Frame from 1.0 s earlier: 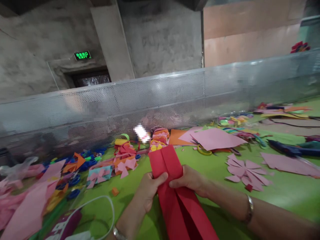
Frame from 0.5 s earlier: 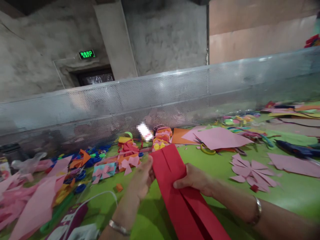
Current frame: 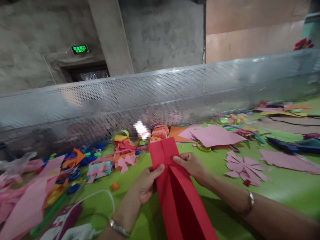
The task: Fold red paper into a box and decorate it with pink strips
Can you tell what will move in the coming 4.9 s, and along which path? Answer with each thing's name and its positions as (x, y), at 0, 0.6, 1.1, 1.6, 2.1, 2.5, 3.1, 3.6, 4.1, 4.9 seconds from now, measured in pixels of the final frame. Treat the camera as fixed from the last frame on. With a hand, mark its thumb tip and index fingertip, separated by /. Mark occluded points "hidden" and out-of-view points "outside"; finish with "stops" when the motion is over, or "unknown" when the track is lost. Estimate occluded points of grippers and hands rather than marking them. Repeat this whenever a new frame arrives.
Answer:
red paper sheet: (178, 193) (182, 196) (182, 194) (178, 199) (181, 203) (188, 189) (185, 197) (188, 194) (192, 194) (188, 192)
left hand: (168, 166)/(169, 165) (165, 165)/(163, 167) (171, 170)/(163, 160) (165, 182)/(165, 181) (168, 170)/(166, 176) (166, 183)/(171, 171) (167, 175)/(167, 177) (170, 169)/(163, 181) (174, 170)/(167, 182) (163, 177)/(170, 171)
right hand: (171, 157)/(183, 166) (170, 172)/(168, 161) (178, 172)/(173, 169) (177, 180)/(171, 176) (178, 177)/(174, 176) (179, 165)/(177, 160) (178, 174)/(173, 167) (176, 174)/(170, 164) (173, 173)/(171, 166) (178, 170)/(173, 162)

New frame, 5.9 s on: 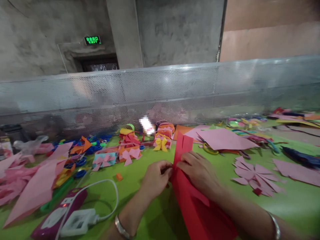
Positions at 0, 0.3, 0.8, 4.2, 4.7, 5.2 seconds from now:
red paper sheet: (195, 199) (197, 198) (197, 204) (187, 192) (174, 206) (180, 200)
left hand: (172, 170)/(177, 171) (172, 171)/(180, 172) (174, 173)/(178, 176) (172, 179)/(167, 162) unknown
right hand: (180, 162)/(181, 170) (180, 162)/(181, 169) (178, 164)/(179, 171) (163, 168)/(164, 170) (161, 168)/(158, 170) (188, 176)/(195, 179)

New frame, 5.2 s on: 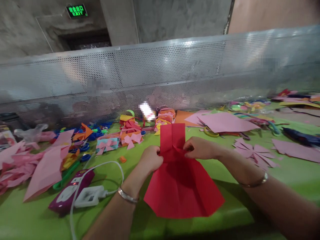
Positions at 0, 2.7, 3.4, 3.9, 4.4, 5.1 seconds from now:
red paper sheet: (180, 177) (188, 184) (187, 187) (185, 186) (185, 184) (191, 167)
left hand: (161, 161)/(164, 161) (166, 159)/(167, 156) (168, 158)/(168, 156) (171, 156)/(170, 157) (168, 162)/(170, 160) (169, 154)/(171, 155)
right hand: (188, 156)/(194, 159) (180, 156)/(176, 153) (176, 157)/(173, 153) (173, 155)/(170, 149) unknown

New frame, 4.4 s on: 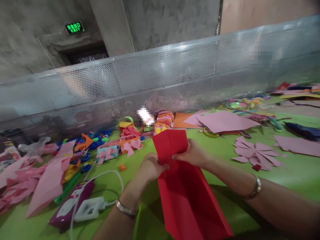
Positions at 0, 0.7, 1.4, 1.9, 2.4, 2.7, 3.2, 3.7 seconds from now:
red paper sheet: (186, 190) (190, 172) (195, 177) (197, 178) (195, 188) (191, 186) (193, 189) (197, 183)
left hand: (168, 168)/(169, 165) (167, 160)/(170, 160) (166, 167)/(174, 161) (165, 166)/(168, 171) (168, 160)/(170, 159) (166, 160)/(168, 158) (169, 162)/(170, 157) (170, 162)/(172, 155)

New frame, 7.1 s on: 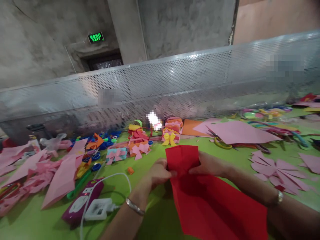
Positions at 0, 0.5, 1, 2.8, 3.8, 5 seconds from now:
red paper sheet: (207, 197) (209, 196) (218, 186) (218, 196) (213, 203) (218, 206)
left hand: (179, 175)/(184, 170) (180, 176)/(184, 165) (179, 172)/(174, 169) (187, 176)/(187, 165) (184, 178)/(186, 165) unknown
right hand: (190, 173)/(184, 168) (191, 173)/(183, 165) (191, 171)/(183, 172) (194, 174)/(187, 169) (186, 174)/(176, 161) (195, 177)/(186, 169)

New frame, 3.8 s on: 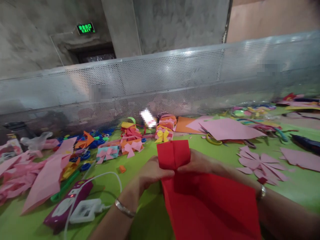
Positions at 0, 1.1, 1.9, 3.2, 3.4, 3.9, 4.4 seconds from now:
red paper sheet: (202, 199) (207, 201) (203, 200) (198, 201) (199, 197) (200, 206) (202, 212)
right hand: (177, 172)/(168, 159) (186, 174)/(178, 166) (184, 166)/(176, 161) (183, 165)/(182, 163) (183, 166)/(180, 163) (184, 169)/(178, 171) (187, 161)/(179, 160)

